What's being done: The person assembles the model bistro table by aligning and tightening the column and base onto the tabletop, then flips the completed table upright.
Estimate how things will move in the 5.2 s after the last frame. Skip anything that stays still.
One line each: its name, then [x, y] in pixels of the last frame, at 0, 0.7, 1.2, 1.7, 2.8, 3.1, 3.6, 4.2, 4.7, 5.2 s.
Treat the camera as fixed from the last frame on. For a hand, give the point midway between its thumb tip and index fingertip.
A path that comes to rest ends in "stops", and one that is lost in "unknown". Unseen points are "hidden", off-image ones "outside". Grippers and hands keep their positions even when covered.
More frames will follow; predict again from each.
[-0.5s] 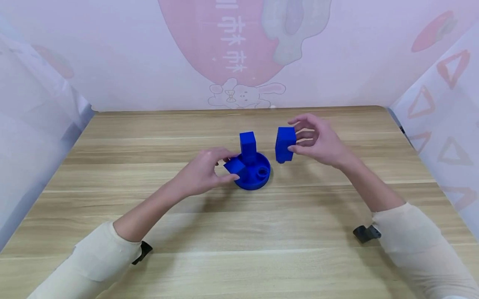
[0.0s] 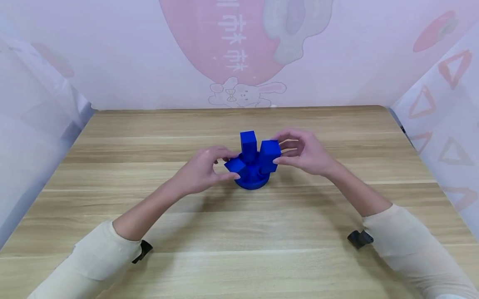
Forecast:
blue square table leg: [269, 156] [265, 160] [264, 159] [267, 161] [270, 164] [268, 165] [264, 168] [259, 162] [258, 162] [265, 160]
right hand: [265, 152] [260, 156] [261, 152] [260, 153] [262, 161] [262, 165] [254, 168] [255, 163] [249, 158] [258, 159]

